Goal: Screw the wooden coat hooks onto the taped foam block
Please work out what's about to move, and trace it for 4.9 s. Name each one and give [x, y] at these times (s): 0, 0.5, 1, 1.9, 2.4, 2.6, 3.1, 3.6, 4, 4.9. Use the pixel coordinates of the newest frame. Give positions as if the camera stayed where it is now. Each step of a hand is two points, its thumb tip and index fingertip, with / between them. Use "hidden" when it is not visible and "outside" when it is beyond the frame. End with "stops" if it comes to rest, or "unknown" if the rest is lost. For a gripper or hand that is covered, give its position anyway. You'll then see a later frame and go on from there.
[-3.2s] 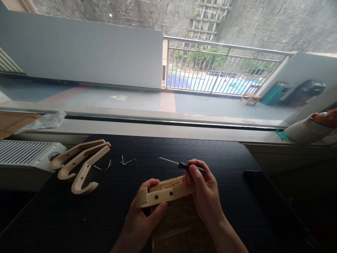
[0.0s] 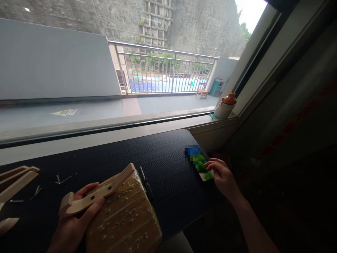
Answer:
black-handled screwdriver: [146, 184] [146, 184] [146, 184] [146, 174] [130, 162] [113, 178] [106, 185] hidden hidden hidden
right hand: [216, 171]/[209, 172] [212, 173]/[206, 175] [221, 174]/[216, 176] [144, 185]/[143, 184] [134, 162]/[121, 167] [108, 182]/[111, 186] [111, 178]/[114, 182] unknown

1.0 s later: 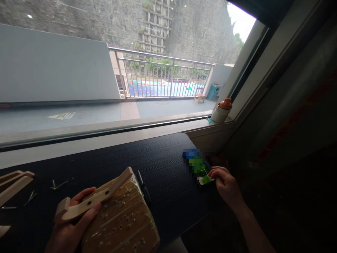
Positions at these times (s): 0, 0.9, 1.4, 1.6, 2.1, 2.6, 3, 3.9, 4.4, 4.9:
black-handled screwdriver: [144, 188] [144, 178] [128, 166] [110, 182] [104, 189] hidden hidden hidden hidden [98, 188]
wooden coat hook: [98, 197] [103, 195] [95, 198] [95, 198] [100, 196] [97, 191] [96, 194] [92, 201] [93, 201] [96, 200]
left hand: [98, 200]/[94, 191] [98, 202]/[90, 186] [82, 208]/[84, 191] [89, 205]/[96, 196] [93, 198]/[94, 207] [91, 201]/[92, 206] [88, 200]/[98, 199] [89, 206]/[82, 185] [91, 209]/[83, 189] [88, 209]/[83, 192]
right hand: [218, 177]/[213, 179] [141, 189]/[140, 189] [132, 165]/[119, 171] [106, 187]/[108, 191] [109, 183]/[111, 186] unknown

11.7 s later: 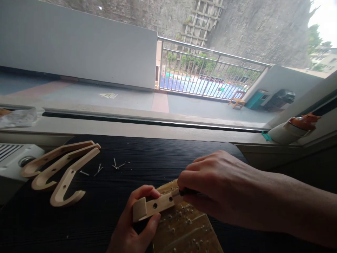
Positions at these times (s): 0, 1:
black-handled screwdriver: [185, 191] [175, 184]
right hand: [188, 194]/[198, 199] [176, 185]/[181, 189]

